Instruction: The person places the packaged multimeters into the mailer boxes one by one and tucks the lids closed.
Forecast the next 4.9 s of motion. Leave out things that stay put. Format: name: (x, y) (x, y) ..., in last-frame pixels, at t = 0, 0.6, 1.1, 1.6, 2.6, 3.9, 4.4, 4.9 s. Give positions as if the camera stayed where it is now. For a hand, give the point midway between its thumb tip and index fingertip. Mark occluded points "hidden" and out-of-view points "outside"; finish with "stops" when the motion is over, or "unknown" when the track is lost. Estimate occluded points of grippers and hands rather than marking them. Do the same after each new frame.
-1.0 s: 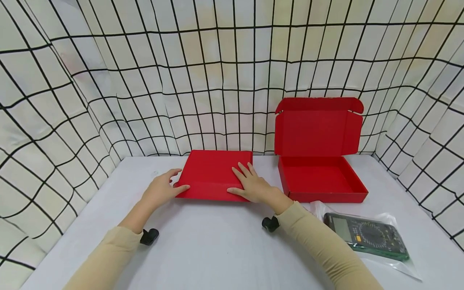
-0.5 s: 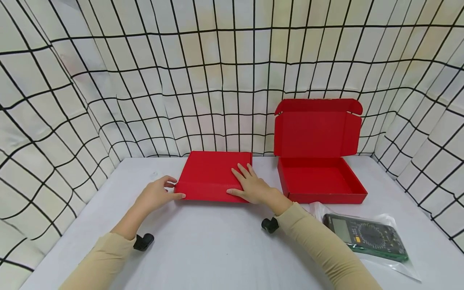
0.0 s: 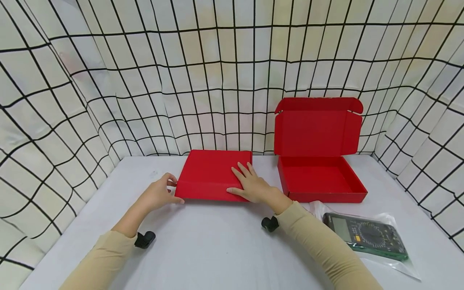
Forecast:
left hand: (173, 191) (172, 189) (171, 189) (171, 189) (175, 183) (196, 181) stops

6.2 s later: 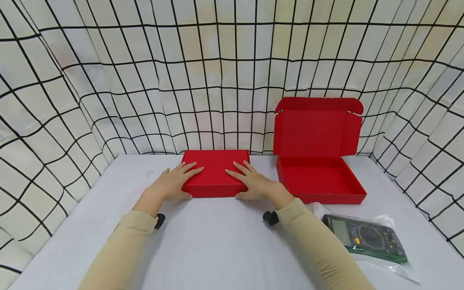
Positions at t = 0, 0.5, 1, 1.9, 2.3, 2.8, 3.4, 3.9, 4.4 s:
right hand: (223, 184) (223, 183) (223, 183) (218, 181) (216, 181) (218, 183) (238, 185) (271, 191) (303, 206)

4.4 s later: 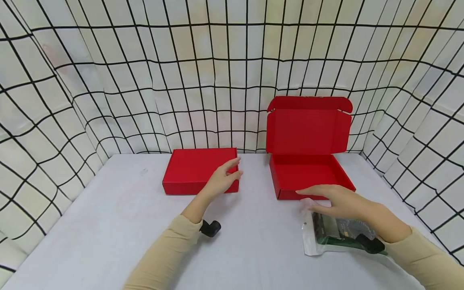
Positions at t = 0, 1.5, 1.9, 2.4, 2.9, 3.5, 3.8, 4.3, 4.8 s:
multimeter in plastic bag: (348, 231) (348, 230) (348, 229) (351, 222) (351, 205) (336, 177) (330, 171) (325, 165) (318, 164)
left hand: (233, 164) (270, 173) stops
right hand: (294, 202) (322, 227) (323, 226) (326, 220) (326, 203) (314, 176) (307, 171) (304, 164) (299, 165)

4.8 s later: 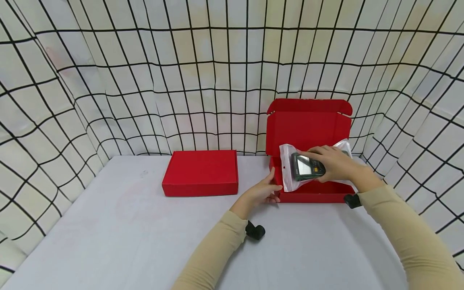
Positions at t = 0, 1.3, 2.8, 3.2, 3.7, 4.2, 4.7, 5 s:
red mailer box: (307, 166) (308, 166) (296, 166) stops
multimeter in plastic bag: (318, 166) (306, 177) (294, 177) stops
left hand: (269, 176) (269, 176) (255, 173) (253, 173) (256, 174) (246, 157) (241, 148) (241, 148)
right hand: (299, 167) (287, 180) (270, 176) (269, 177) (274, 178) (301, 154) (324, 144) (326, 144)

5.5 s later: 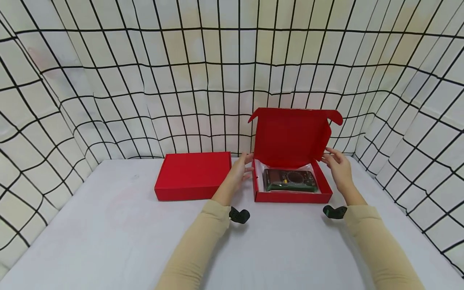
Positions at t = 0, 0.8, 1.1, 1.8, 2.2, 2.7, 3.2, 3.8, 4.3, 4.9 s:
left hand: (241, 153) (243, 157) (244, 158) (242, 140) (251, 140) (250, 142) (246, 147) (246, 154) (247, 160) (248, 171)
right hand: (316, 150) (318, 156) (318, 158) (340, 142) (330, 141) (324, 146) (319, 149) (320, 157) (321, 164) (319, 175)

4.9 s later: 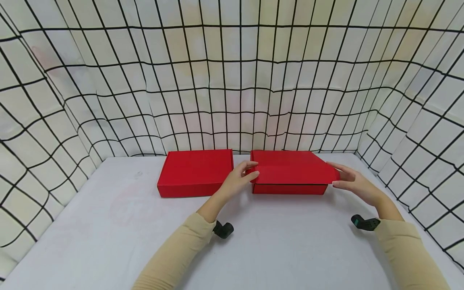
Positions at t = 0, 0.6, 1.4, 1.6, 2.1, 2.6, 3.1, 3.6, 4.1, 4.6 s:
left hand: (249, 168) (249, 174) (253, 173) (254, 171) (256, 172) (259, 175) unknown
right hand: (320, 173) (318, 176) (304, 170) (302, 169) unknown

